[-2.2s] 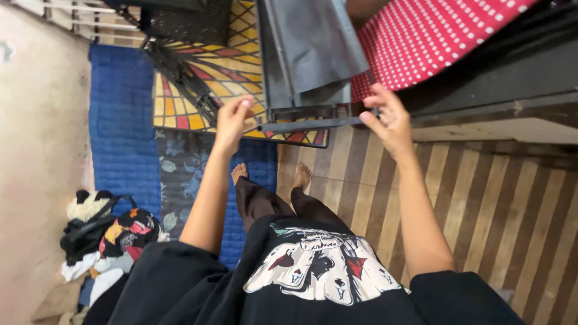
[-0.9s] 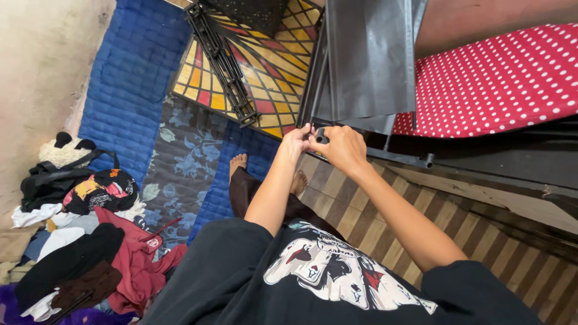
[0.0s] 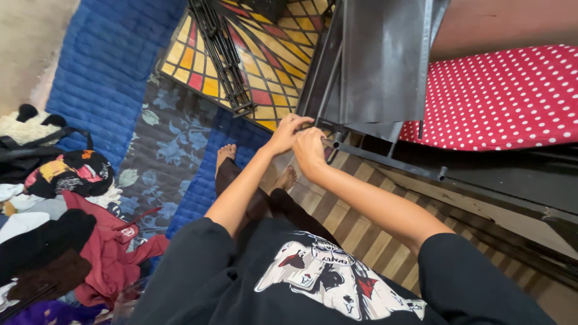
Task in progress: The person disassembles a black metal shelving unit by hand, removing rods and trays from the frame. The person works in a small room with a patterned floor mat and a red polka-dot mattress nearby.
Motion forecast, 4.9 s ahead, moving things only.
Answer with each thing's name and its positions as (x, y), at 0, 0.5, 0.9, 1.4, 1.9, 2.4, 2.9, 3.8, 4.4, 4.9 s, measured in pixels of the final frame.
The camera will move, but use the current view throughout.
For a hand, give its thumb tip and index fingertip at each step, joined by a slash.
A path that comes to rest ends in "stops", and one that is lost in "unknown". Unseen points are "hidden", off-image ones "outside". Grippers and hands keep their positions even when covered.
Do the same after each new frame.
black plastic crossbar connector: (388, 161) (394, 161) (395, 159) (399, 160) (424, 145) (484, 150) (532, 186) (534, 186) (448, 124) (302, 70)
short black metal rod: (331, 154) (334, 143) (335, 142) (340, 136) (352, 132) (398, 123) (435, 129) (435, 127) (385, 107) (288, 76)
black rack with fabric shelves: (352, 104) (349, 111) (349, 111) (345, 116) (361, 91) stops
left hand: (306, 133)/(307, 122) (309, 141)/(316, 132) (308, 144)/(313, 134) (304, 146)/(309, 127) (381, 148)/(392, 114) (422, 140)/(436, 111) (455, 148)/(466, 129) (458, 141)/(441, 139) (402, 72)/(414, 78) (289, 50)/(301, 49)
right hand: (305, 143)/(309, 136) (314, 142)/(318, 141) (317, 143)/(321, 147) (317, 147)/(322, 141) (316, 142)/(317, 128) (441, 167)/(487, 149) (481, 160)/(508, 129) (488, 150)/(513, 123) (471, 75)/(492, 35) (295, 64)/(319, 33)

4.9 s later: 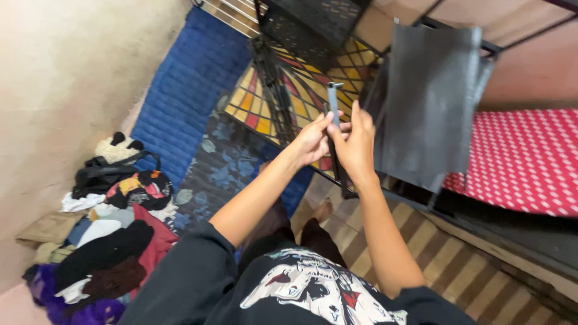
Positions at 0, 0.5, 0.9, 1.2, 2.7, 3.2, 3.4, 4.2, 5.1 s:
black plastic crossbar connector: (338, 135) (298, 125) (297, 138) (288, 141) hidden hidden hidden hidden hidden
short black metal rod: (328, 134) (282, 103) (280, 116) hidden hidden hidden hidden hidden hidden
dark gray fabric shelf sheet: (429, 104) (429, 104) (429, 104) (429, 104) (437, 127) (456, 121) (453, 118) (347, 87) (257, 50)
pair of long black metal rods: hidden hidden hidden hidden hidden (440, 150) (432, 136) (341, 125) (294, 120)
left hand: (330, 114)/(341, 113) (282, 116)/(284, 113) (272, 138)/(262, 131) (275, 143)/(263, 135) (402, 145)/(397, 137) (434, 135)/(435, 124) (434, 129)/(436, 117) (344, 111)/(341, 95) (236, 66)/(252, 53)
right hand: (332, 129)/(356, 105) (293, 135)/(299, 124) (294, 141)/(300, 133) (290, 140)/(300, 131) (439, 189)/(450, 183) (442, 197)/(464, 182) (463, 190)/(507, 182) (402, 204)/(393, 194) (321, 144)/(324, 141)

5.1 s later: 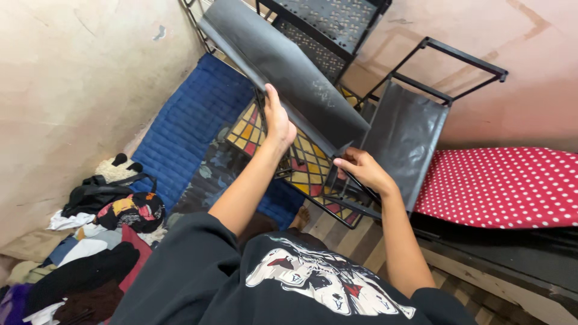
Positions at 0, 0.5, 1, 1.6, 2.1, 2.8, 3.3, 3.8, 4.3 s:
dark gray fabric shelf sheet: (284, 77) (236, 67) (280, 118) (264, 136) (265, 138) (264, 130) stops
pair of long black metal rods: (312, 140) (349, 167) (328, 136) (280, 126) (280, 129) (286, 133) stops
short black metal rod: hidden hidden hidden hidden hidden hidden hidden (409, 219) (393, 229)
black rack with fabric shelves: (400, 144) (400, 144) (400, 144) (400, 144) (400, 144) (400, 144) (400, 144) (383, 158) (376, 150)
left hand: (266, 88)/(277, 81) (223, 76)/(231, 69) (277, 121)/(277, 107) (260, 145)/(252, 132) (265, 144)/(251, 140) (265, 146)/(257, 141) (314, 195)/(317, 193) (332, 202)/(332, 182) (325, 184)/(327, 175)
right hand: (336, 163)/(337, 162) (388, 201)/(381, 194) (329, 158)/(326, 153) (284, 141)/(287, 138) (284, 145)/(286, 136) (276, 154)/(283, 145) (341, 186)/(343, 181) (407, 225)/(411, 218) (395, 235)/(405, 228)

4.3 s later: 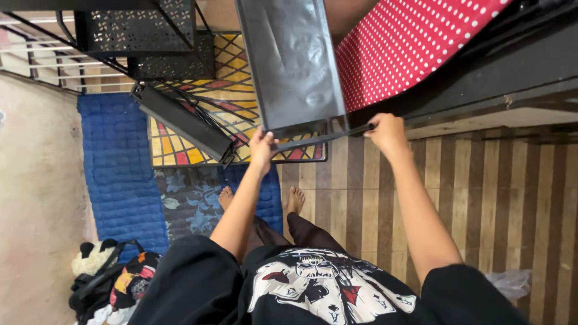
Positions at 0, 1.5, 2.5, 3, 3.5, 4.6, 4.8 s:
short black metal rod: (361, 129) (318, 133) (314, 130) (312, 134) (272, 117) (201, 127) hidden
black rack with fabric shelves: (291, 61) (275, 58) (271, 54) (271, 53) (248, 63) stops
left hand: (271, 135)/(268, 124) (317, 147)/(323, 131) (316, 144)/(320, 129) (317, 144)/(320, 132) (252, 121)/(269, 116) (189, 185)/(193, 181) (193, 171)/(198, 167)
right hand: (367, 134)/(371, 119) (324, 126)/(328, 141) (315, 123)/(314, 134) (304, 125)/(313, 143) (279, 107)/(273, 119) (215, 143)/(210, 130) (192, 146)/(187, 130)

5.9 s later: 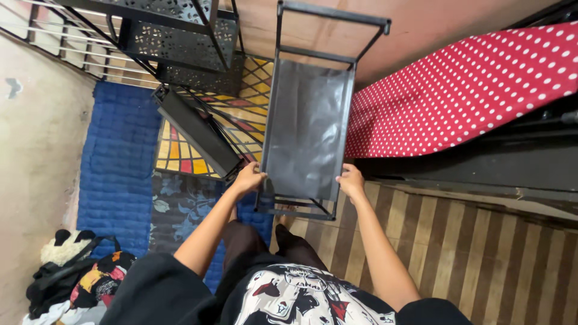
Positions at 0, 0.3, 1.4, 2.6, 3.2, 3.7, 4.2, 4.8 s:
black rack with fabric shelves: (307, 131) (308, 135) (317, 149) (231, 128) (252, 130) (243, 129) (242, 128) (264, 134)
black crossbar with two upright rods: (334, 14) (336, 25) (275, 48) (162, 78) (217, 83) (207, 87) (218, 88) (182, 100)
left hand: (266, 173)/(262, 166) (267, 147)/(265, 149) (274, 162)/(276, 154) (188, 143)/(190, 133) (194, 152)/(198, 144) (194, 154)/(199, 146) (194, 154)/(198, 144) (198, 143)/(199, 128)
right hand: (337, 178)/(343, 165) (335, 165)/(348, 155) (223, 83)/(230, 76) (156, 124)/(160, 116) (191, 127)/(193, 150) (174, 132)/(185, 153) (199, 128)/(197, 153) (182, 158)/(198, 122)

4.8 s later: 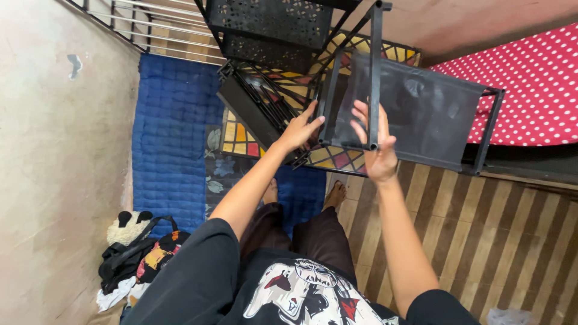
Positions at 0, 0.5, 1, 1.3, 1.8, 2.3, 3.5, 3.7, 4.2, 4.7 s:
black rack with fabric shelves: (411, 113) (414, 108) (418, 113) (409, 124) (403, 118) (409, 116) (398, 114) (404, 115) (398, 119) (415, 116)
black crossbar with two upright rods: (375, 76) (381, 74) (375, 86) (362, 104) (383, 97) (392, 103) (401, 94) (407, 86) (443, 63) (343, 89)
left hand: (321, 121)/(315, 103) (332, 116)/(324, 128) (324, 119)/(320, 125) (333, 62)/(331, 46) (331, 59)/(332, 52) (330, 58)/(328, 50) (321, 60)/(323, 51) (323, 63)/(329, 58) (324, 60)/(330, 53) (331, 45)/(352, 42)
right hand: (386, 143)/(371, 100) (373, 150)/(356, 125) (364, 49)/(380, 20) (347, 20)/(341, 41) (344, 8)/(351, 43) (346, 18)/(340, 44) (328, 25)/(332, 54) (328, 23)/(338, 52) (334, 2)/(350, 33) (368, 16)/(380, 30)

